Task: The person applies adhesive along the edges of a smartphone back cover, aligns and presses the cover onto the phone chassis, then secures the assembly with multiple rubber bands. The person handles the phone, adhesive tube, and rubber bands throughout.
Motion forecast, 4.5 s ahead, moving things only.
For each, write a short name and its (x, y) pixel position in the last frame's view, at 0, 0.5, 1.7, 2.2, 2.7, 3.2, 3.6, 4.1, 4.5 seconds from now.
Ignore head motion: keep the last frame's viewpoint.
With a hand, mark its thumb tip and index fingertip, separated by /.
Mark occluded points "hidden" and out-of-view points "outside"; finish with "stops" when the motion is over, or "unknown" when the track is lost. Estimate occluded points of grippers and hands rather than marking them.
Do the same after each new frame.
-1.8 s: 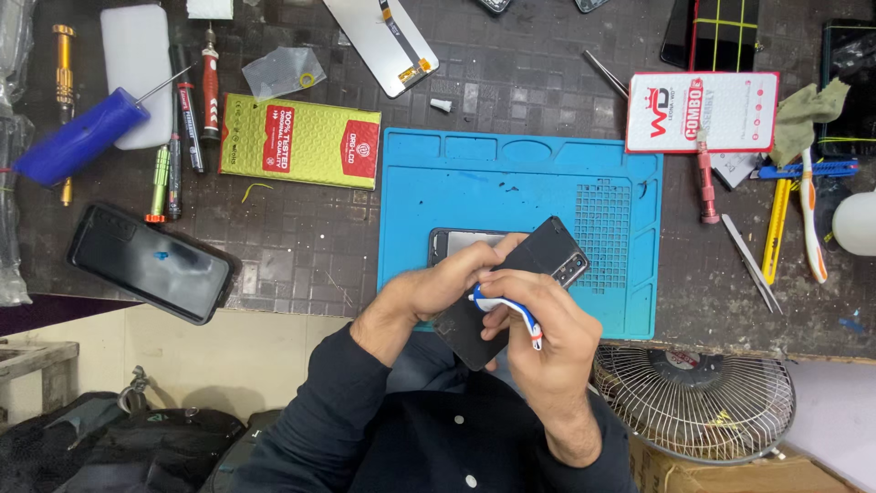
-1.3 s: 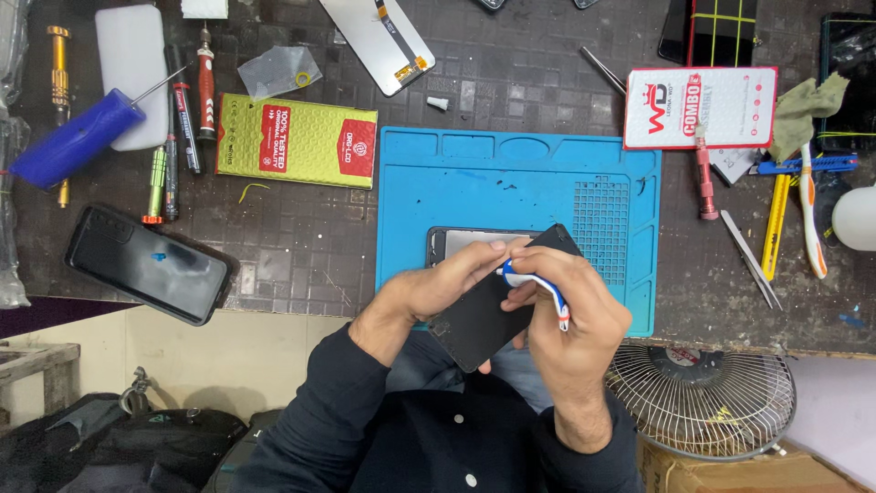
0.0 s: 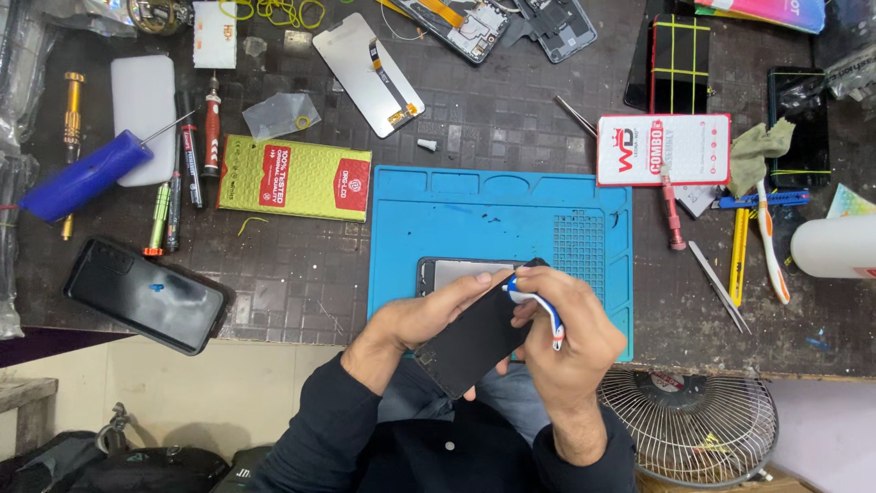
dark smartphone back cover: (482, 329) (475, 331) (492, 303) (491, 300) (490, 298) (495, 301) (483, 305) (471, 277) (457, 270)
white and blue adhesive tube: (541, 303) (557, 290) (485, 330) (478, 333) (474, 341) (463, 353) (521, 361) (545, 375) (558, 406)
left hand: (484, 271)/(528, 273) (483, 279)/(527, 273) (469, 247)/(518, 257) (466, 244)/(513, 255) (471, 244)/(513, 252) (471, 246)/(515, 257) (447, 247)/(517, 281) (429, 257)/(505, 230) (411, 251)/(494, 222)
right hand: (550, 302)/(531, 273) (562, 288)/(546, 265) (488, 325)/(468, 308) (482, 327)/(459, 314) (475, 335)/(454, 322) (460, 338)/(442, 331) (519, 347)/(506, 338) (538, 374)/(515, 356) (549, 385)/(539, 378)

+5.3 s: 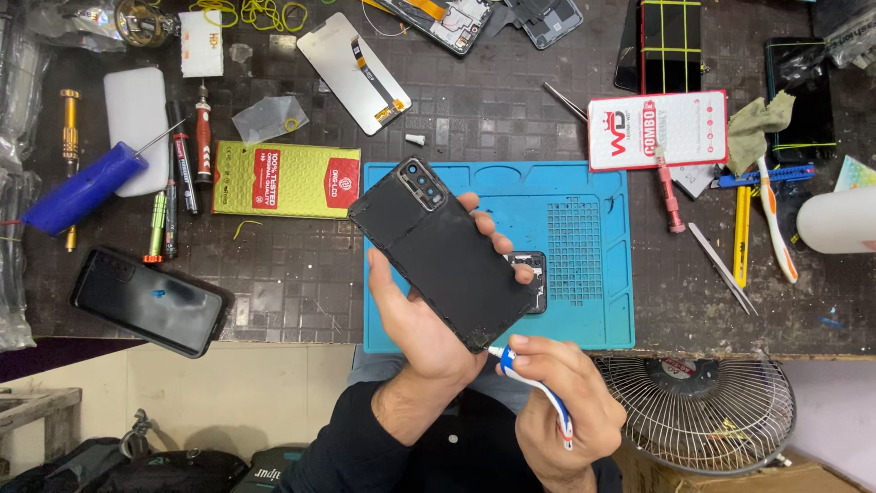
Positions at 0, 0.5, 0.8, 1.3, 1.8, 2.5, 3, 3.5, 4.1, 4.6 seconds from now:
dark smartphone back cover: (441, 255) (449, 256) (450, 257) (453, 260) (454, 261) (474, 244) (485, 243) (490, 272) stops
white and blue adhesive tube: (541, 386) (554, 384) (561, 387) (580, 376) (587, 372) (605, 322) (634, 342) (584, 344) (533, 351) (518, 359)
left hand: (368, 242)/(468, 200) (368, 248)/(478, 202) (370, 249)/(479, 201) (372, 252)/(485, 207) (373, 253)/(486, 212) (427, 200)/(520, 218) (456, 195)/(531, 228) (478, 227)/(535, 260) (481, 235)/(540, 259) (480, 235)/(540, 259)
right hand: (542, 357)/(528, 351) (558, 349)/(546, 347) (565, 356)/(551, 347) (583, 357)/(571, 339) (596, 353)/(585, 334) (610, 323)/(583, 288) (646, 332)/(612, 338) (586, 341)/(570, 332) (527, 342)/(507, 332) (518, 350)/(503, 329)

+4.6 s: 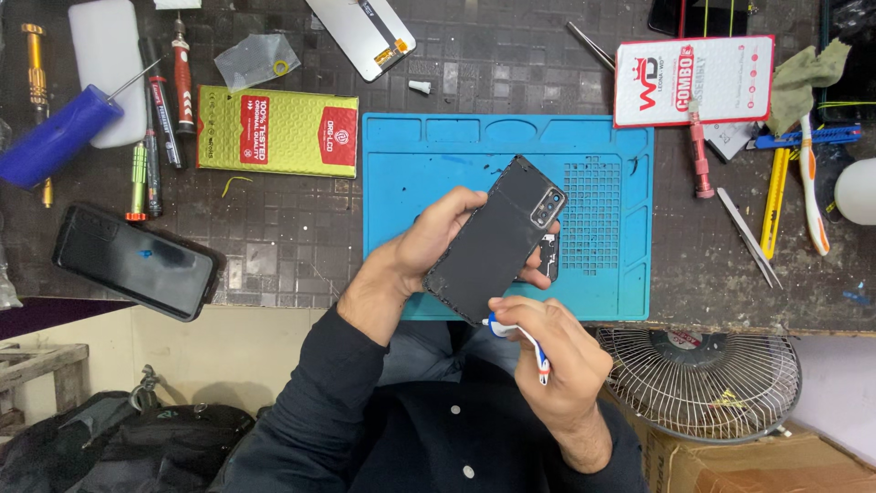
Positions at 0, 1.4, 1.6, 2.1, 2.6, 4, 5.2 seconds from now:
dark smartphone back cover: (495, 241) (499, 251) (495, 255) (497, 258) (492, 256) (478, 237) (483, 247)
white and blue adhesive tube: (523, 334) (539, 316) (536, 319) (540, 318) (609, 290) (528, 346) (660, 230)
left hand: (487, 198)/(551, 226) (487, 201)/(543, 232) (487, 206)/(544, 231) (486, 209)/(538, 239) (484, 203)/(543, 239) (472, 175)/(531, 226) (479, 196)/(525, 247)
right hand: (523, 323)/(509, 303) (536, 304)/(527, 287) (543, 314)/(529, 286) (536, 301)/(531, 287) (611, 285)/(594, 267) (507, 345)/(495, 348) (610, 206)/(634, 205)

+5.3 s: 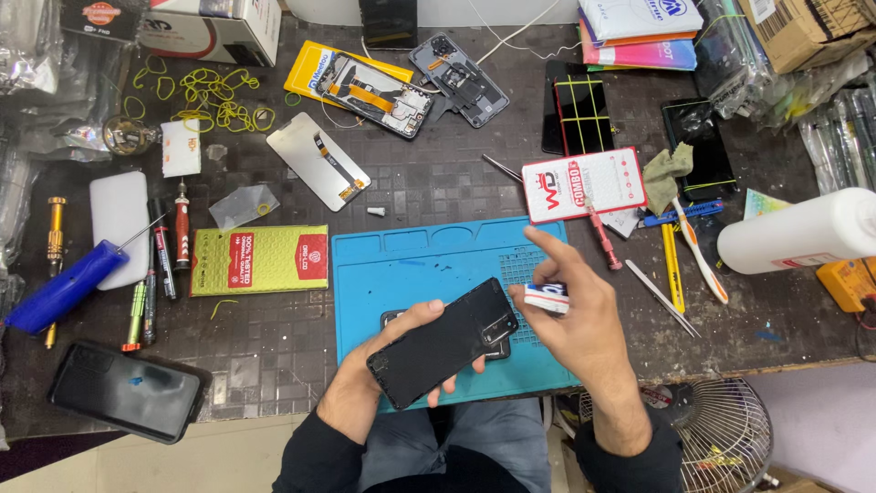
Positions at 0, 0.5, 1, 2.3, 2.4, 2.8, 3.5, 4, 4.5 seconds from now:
dark smartphone back cover: (442, 344) (445, 340) (445, 343) (448, 344) (450, 342) (474, 309) stops
white and blue adhesive tube: (546, 297) (537, 293) (537, 294) (540, 294) (550, 296) (588, 334) (562, 348) (553, 327) (567, 321)
left hand: (434, 298)/(481, 338) (438, 298)/(481, 334) (437, 299)/(481, 334) (439, 308)/(489, 322) (447, 318)/(497, 311) (482, 346)/(487, 276) stops
right hand: (510, 291)/(527, 234) (507, 290)/(497, 268) (506, 290)/(503, 272) (507, 290)/(506, 274) (514, 291)/(521, 265) (560, 313)/(563, 289) (539, 332)/(532, 299) (531, 309)/(527, 281) (540, 300)/(541, 277)

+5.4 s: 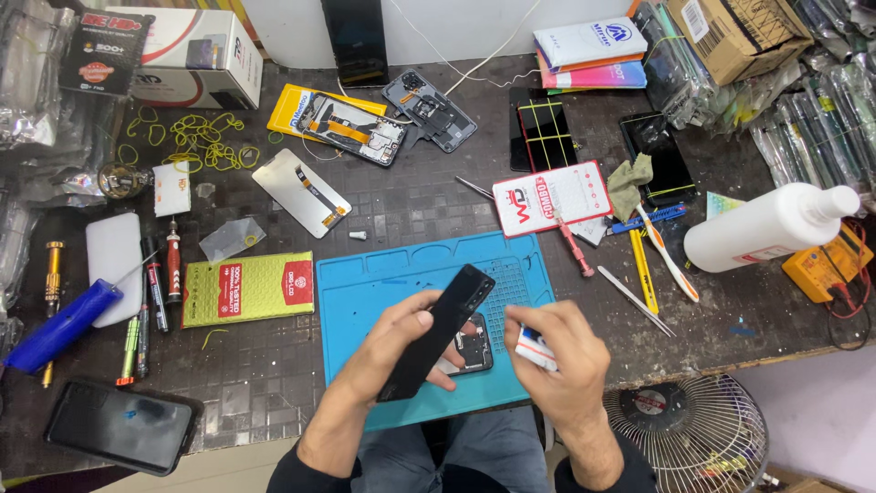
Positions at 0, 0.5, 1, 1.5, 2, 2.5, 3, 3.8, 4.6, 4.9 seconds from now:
dark smartphone back cover: (434, 336) (428, 329) (421, 336) (423, 344) (420, 349) stops
white and blue adhesive tube: (535, 349) (540, 306) (471, 445) (467, 440) (484, 420) (473, 389) (475, 387) (486, 371) (505, 357) (507, 355)
left hand: (428, 315)/(463, 301) (411, 295)/(463, 301) (404, 296)/(461, 316) (408, 301)/(461, 331) (407, 306)/(460, 336) (412, 309)/(456, 348) (413, 308)/(455, 348) (412, 312)/(453, 349) (411, 313)/(466, 335) (410, 316)/(468, 333)
right hand: (509, 326)/(514, 310) (528, 294)/(533, 272) (451, 456)/(444, 452) (456, 434)/(440, 437) (477, 414)/(458, 407) (479, 391)/(453, 368) (481, 386)/(455, 361) (490, 372)/(473, 348) (513, 359)/(492, 334) (514, 355)/(494, 332)

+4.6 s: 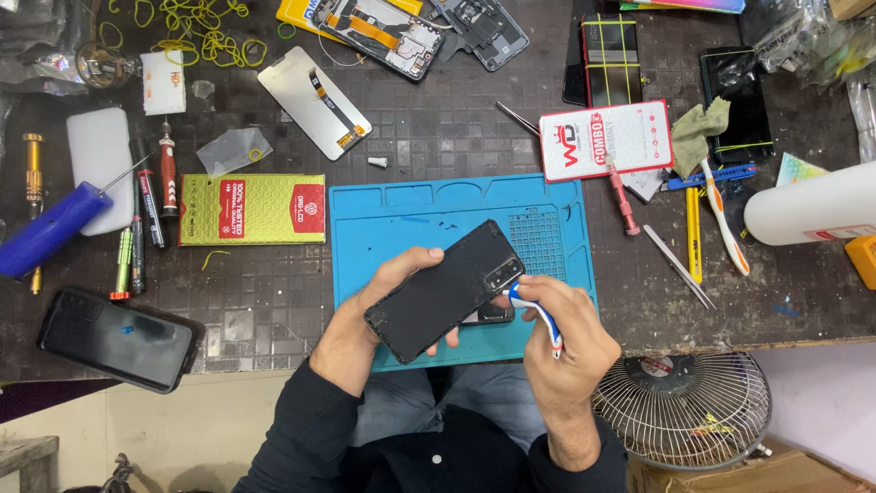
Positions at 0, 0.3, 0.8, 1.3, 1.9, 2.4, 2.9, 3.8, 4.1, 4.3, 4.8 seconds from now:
white and blue adhesive tube: (538, 310) (541, 308) (552, 302) (561, 299) (543, 255) (537, 239) (543, 241) (549, 251) (549, 254) (552, 259) (554, 261)
right hand: (544, 310)/(528, 284) (547, 307)/(530, 283) (558, 298)/(541, 275) (569, 298)/(551, 273) (547, 249)/(527, 228) (540, 235)/(519, 214) (548, 238)/(528, 217) (552, 245)/(532, 225) (549, 247)/(532, 229) (553, 255)/(533, 233) (556, 255)/(536, 236)

